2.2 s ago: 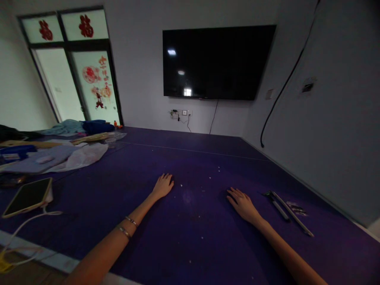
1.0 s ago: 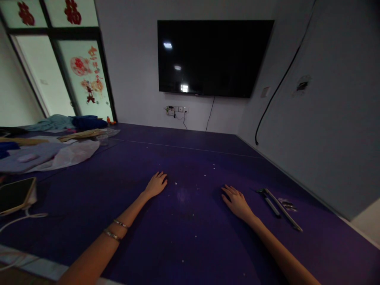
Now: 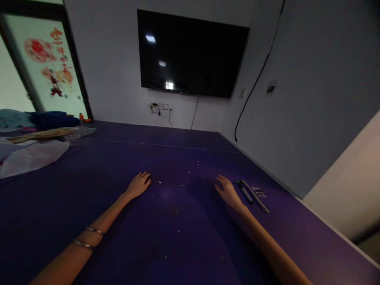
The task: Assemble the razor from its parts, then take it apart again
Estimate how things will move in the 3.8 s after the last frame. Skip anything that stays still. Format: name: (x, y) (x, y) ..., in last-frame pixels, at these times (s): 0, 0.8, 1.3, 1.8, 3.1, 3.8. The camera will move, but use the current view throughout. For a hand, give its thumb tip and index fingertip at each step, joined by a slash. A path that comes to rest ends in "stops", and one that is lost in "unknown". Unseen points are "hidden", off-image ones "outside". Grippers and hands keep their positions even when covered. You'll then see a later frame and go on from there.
black and silver razor body: (245, 192) (244, 189) (236, 186) (213, 178) (175, 182) (177, 182)
long curved silver handle: (255, 196) (255, 196) (255, 196) (255, 196) (252, 195) (190, 188)
left hand: (150, 179)/(151, 175) (175, 180)/(177, 182) (208, 183)/(209, 186) (218, 178)/(215, 188) (179, 181)/(173, 184) (180, 182)/(175, 184)
right hand: (218, 185)/(216, 178) (248, 196)/(247, 198) (240, 191)/(237, 194) (216, 186)/(216, 187) (249, 195)/(253, 200) (189, 187)/(192, 190)

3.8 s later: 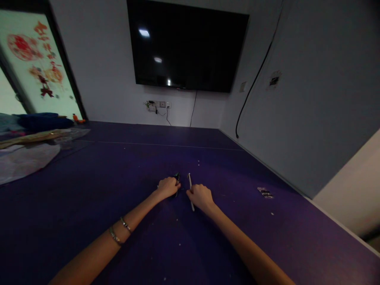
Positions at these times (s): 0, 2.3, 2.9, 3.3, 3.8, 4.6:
bunch of small razor blade cartridges: (265, 192) (265, 191) (256, 184) (211, 180) (196, 182) (196, 182)
left hand: (180, 184)/(175, 187) (172, 179)/(170, 185) stops
right hand: (190, 190)/(193, 193) (270, 195)/(260, 187) (260, 190)/(253, 182) (214, 184)/(209, 177) (198, 188)/(193, 178) (197, 187)/(193, 177)

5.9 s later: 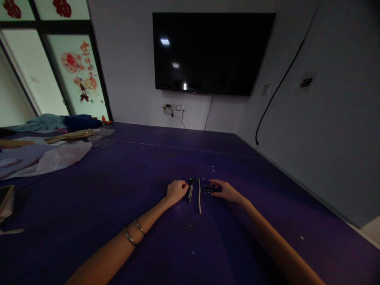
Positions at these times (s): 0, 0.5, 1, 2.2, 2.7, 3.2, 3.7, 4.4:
black and silver razor body: (191, 190) (191, 190) (191, 190) (191, 190) (191, 190) (191, 190) (191, 189) (181, 177)
left hand: (187, 185)/(185, 190) (185, 181)/(184, 186) (163, 175)/(160, 170) (163, 176)/(161, 171) (163, 176)/(161, 171) (188, 181)/(184, 182) (195, 187)/(191, 185) (184, 173)/(185, 176)
right hand: (212, 194)/(209, 181) (215, 190)/(212, 181) (230, 190)/(228, 186) stops

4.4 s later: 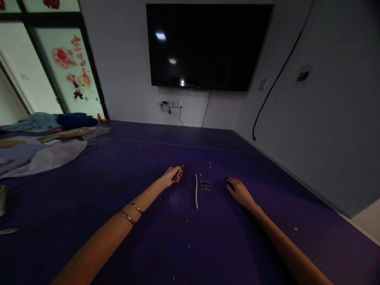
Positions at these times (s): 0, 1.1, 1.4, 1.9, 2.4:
black and silver razor body: (178, 173) (178, 175) (179, 175) (182, 171) (188, 172)
left hand: (181, 169)/(182, 173) (181, 167)/(180, 175) (182, 167)/(180, 175) (184, 163)/(182, 174) (190, 168)/(187, 179)
right hand: (227, 185)/(226, 180) (227, 185)/(225, 180) (227, 185)/(225, 180) (213, 172)/(210, 169) (194, 167)/(193, 168)

